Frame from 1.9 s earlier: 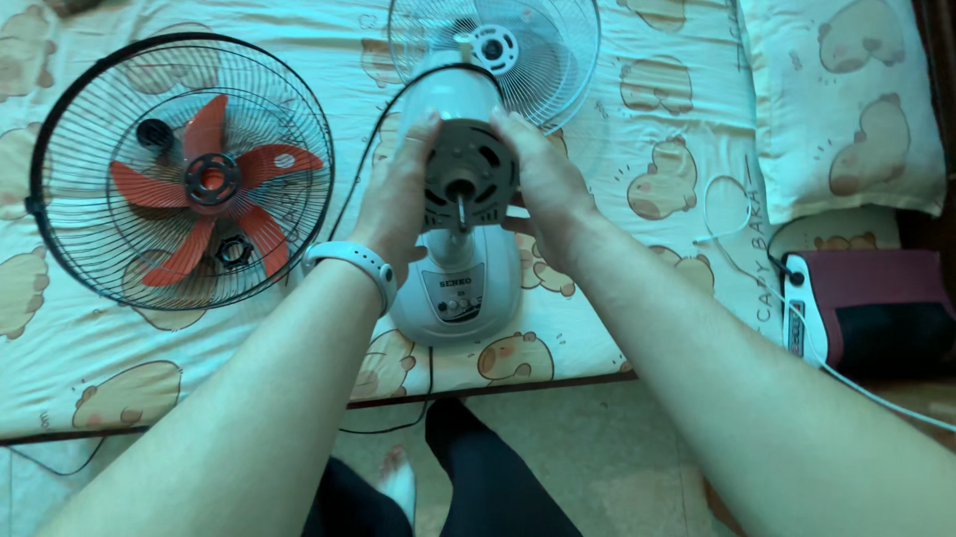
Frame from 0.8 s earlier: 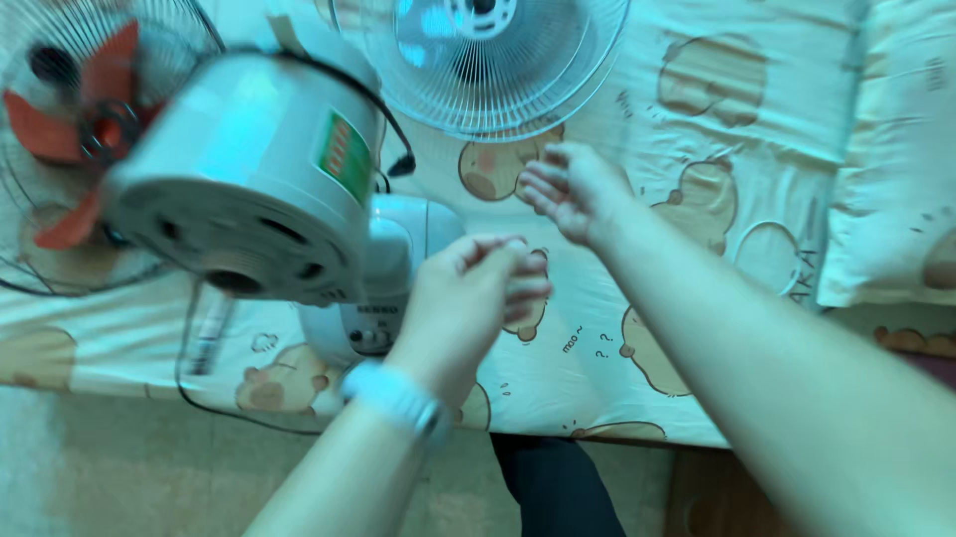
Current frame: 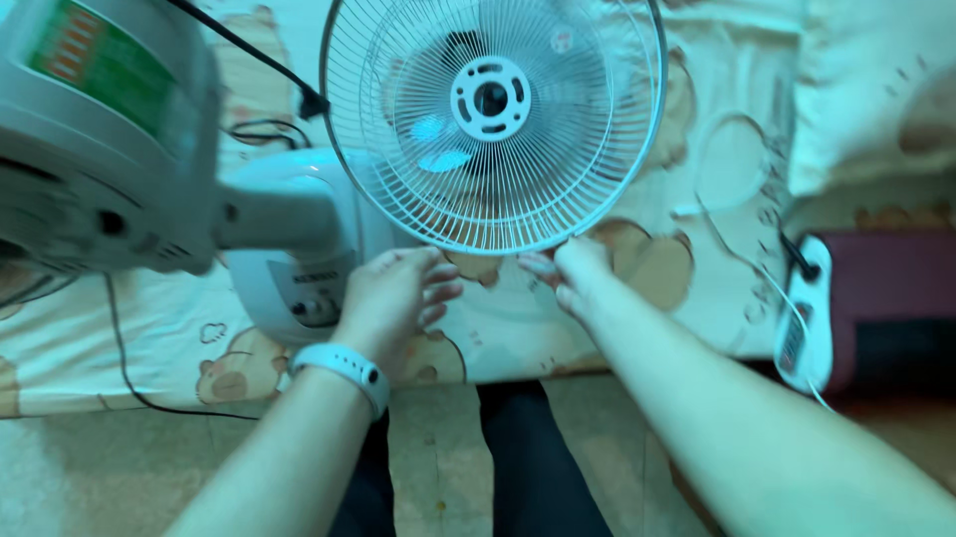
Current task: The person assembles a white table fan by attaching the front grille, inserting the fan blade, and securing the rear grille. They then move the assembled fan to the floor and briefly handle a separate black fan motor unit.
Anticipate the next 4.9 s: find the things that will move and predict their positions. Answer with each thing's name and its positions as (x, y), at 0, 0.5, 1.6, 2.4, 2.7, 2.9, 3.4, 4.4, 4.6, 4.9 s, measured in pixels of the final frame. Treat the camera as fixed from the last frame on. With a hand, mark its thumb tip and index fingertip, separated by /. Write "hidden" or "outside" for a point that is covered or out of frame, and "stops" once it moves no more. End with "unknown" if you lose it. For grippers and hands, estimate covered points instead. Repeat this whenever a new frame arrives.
white rear fan grille with gray rim: (491, 98) (676, 192) (896, 517) hidden hidden hidden hidden hidden hidden hidden
left hand: (433, 250)/(440, 256) (547, 255)/(491, 247) (582, 219)/(534, 185) unknown
right hand: (542, 227)/(538, 223) (653, 316)/(640, 308) (849, 472)/(841, 432) unknown

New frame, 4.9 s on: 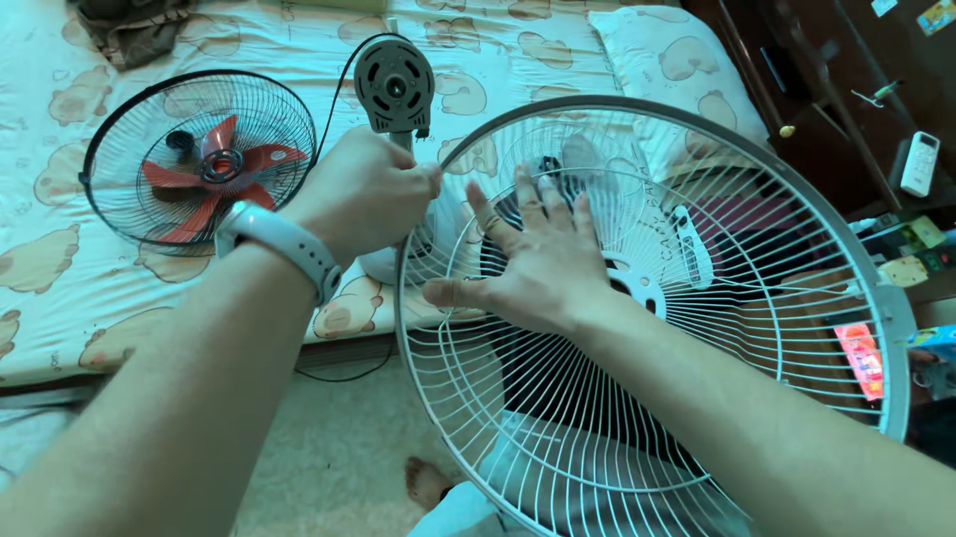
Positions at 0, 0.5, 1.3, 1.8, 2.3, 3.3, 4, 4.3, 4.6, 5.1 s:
white rear fan grille with gray rim: (635, 306) (638, 305) (631, 299) (609, 309) (606, 307) (616, 306) (624, 304) (599, 303) (504, 166) (394, 123)
left hand: (439, 172)/(423, 206) (374, 213)/(407, 224) (387, 242)/(411, 250) (372, 250)/(386, 232) (385, 279)/(388, 234) (433, 205)/(399, 205) (453, 175)/(418, 192) (397, 185)/(404, 205) (223, 159)/(244, 176) (181, 230)/(170, 231)
right hand: (433, 297)/(474, 182) (428, 302)/(474, 182) (413, 306)/(423, 195) (404, 299)/(425, 182) (401, 306)/(424, 190) (466, 232)/(532, 153) (458, 324)/(457, 218) (488, 267)/(466, 210) (667, 61)/outside (651, 61)/(632, 56)

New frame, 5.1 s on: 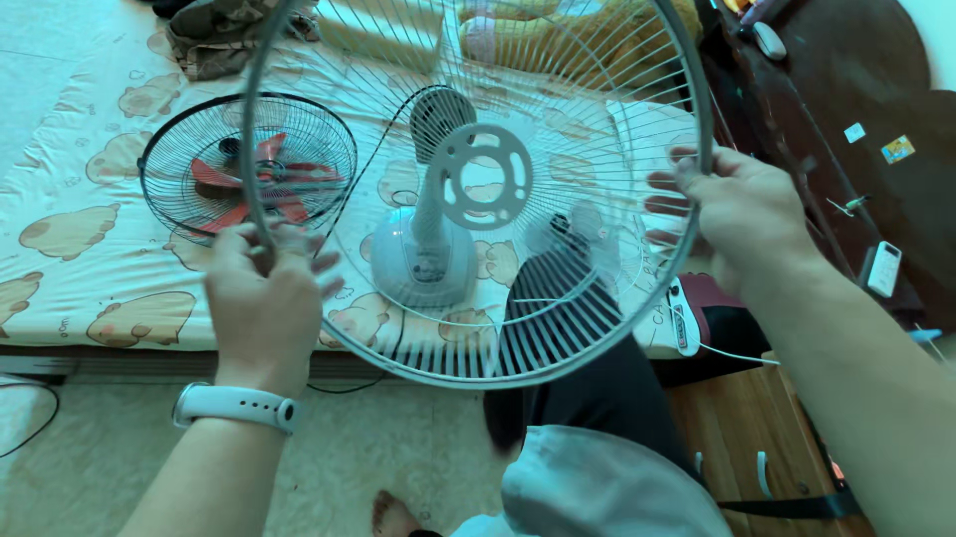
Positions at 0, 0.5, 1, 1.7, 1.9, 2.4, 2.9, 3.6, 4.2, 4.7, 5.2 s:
white rear fan grille with gray rim: (481, 178) (514, 212) (463, 170) (456, 142) (452, 132) (446, 137) (442, 134) (438, 143) (421, 172) stops
black plastic lock nut: (559, 224) (559, 224) (559, 224) (559, 224) (559, 224) (559, 224) (559, 224) (559, 224) (559, 224) (559, 224) (579, 243)
left hand: (304, 229)/(289, 228) (466, 145)/(450, 121) (333, 113)/(337, 118) (328, 119)/(326, 141) (323, 109)/(323, 127) (333, 117)/(326, 124) (331, 114)/(323, 125) (337, 129)/(310, 135) (435, 195)/(428, 199) (597, 263)/(587, 264) (579, 259)/(579, 242)
right hand: (685, 166)/(670, 159) (520, 127)/(510, 114) (606, 84)/(585, 102) (591, 92)/(555, 124) (588, 96)/(552, 123) (573, 102)/(540, 126) (563, 95)/(533, 122) (558, 102)/(537, 125) (627, 175)/(616, 184) (649, 262)/(639, 269) (640, 261)/(624, 265)

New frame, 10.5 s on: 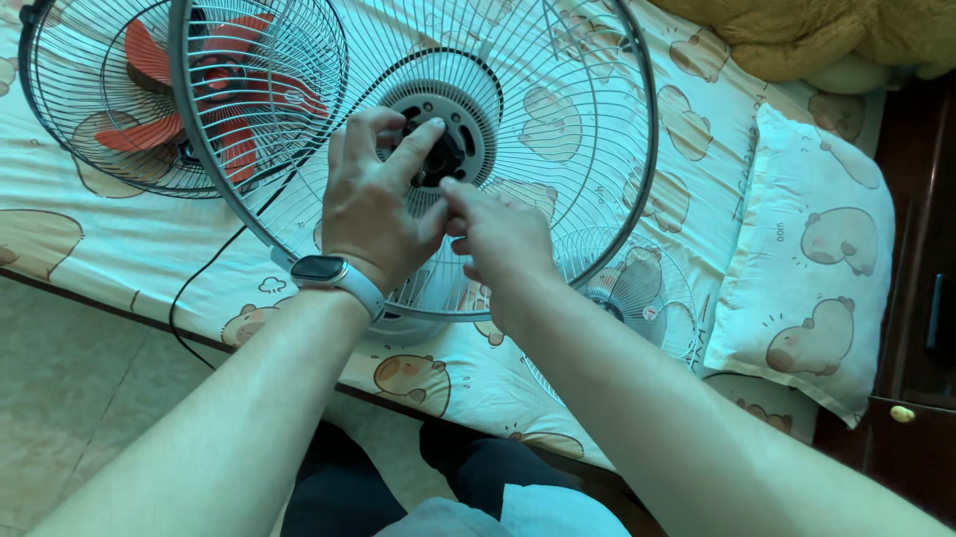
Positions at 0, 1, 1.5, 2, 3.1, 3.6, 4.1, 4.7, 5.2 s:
white rear fan grille with gray rim: (423, 137) (423, 137) (423, 137) (423, 137) (423, 137) (423, 137) (412, 119) (417, 119) (412, 126)
black plastic lock nut: (427, 154) (436, 139) (425, 150) (423, 148) (424, 150) (423, 135) (411, 138) (423, 144) (412, 150)
left hand: (444, 198)/(433, 125) (431, 103)/(420, 172) (436, 177)/(407, 114) (433, 178)/(408, 110) (422, 171)/(400, 121) (466, 158)/(390, 108) (453, 137)/(381, 154) (447, 180)/(420, 106) (453, 164)/(389, 121)
right hand: (448, 182)/(448, 208) (464, 181)/(461, 206) (470, 179)/(467, 204) (443, 173)/(439, 197) (414, 175)/(419, 184) (589, 68)/(630, 56) (606, 123)/(555, 50) (609, 121)/(553, 62) (600, 125)/(546, 70)

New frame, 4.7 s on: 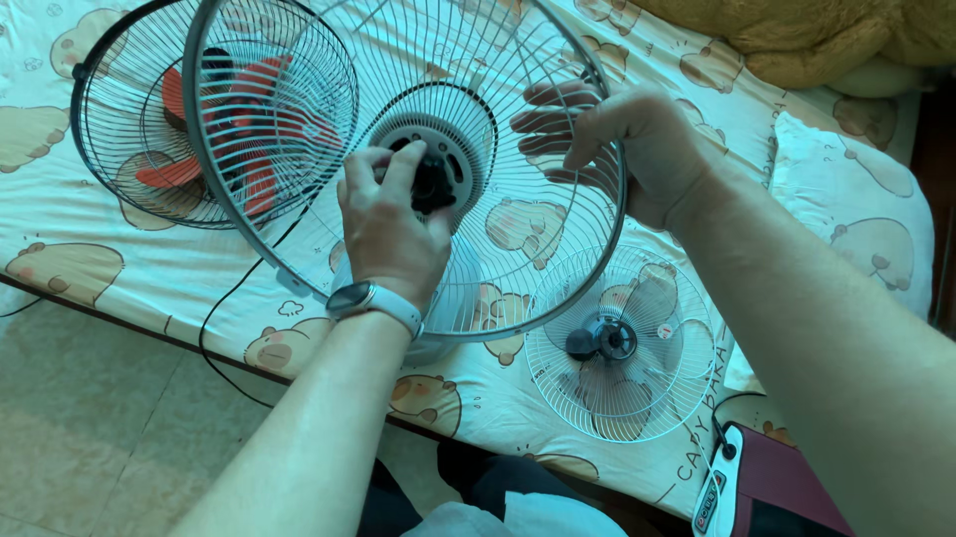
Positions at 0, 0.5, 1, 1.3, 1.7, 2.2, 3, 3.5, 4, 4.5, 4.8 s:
left hand: (446, 210)/(418, 148) (451, 196)/(392, 162) (448, 206)/(394, 154) (456, 181)/(396, 174) (453, 204)/(397, 152) (456, 173)/(403, 186) (462, 180)/(397, 170) (439, 207)/(399, 139) (448, 182)/(390, 150) (446, 186)/(393, 155) (444, 195)/(400, 150)

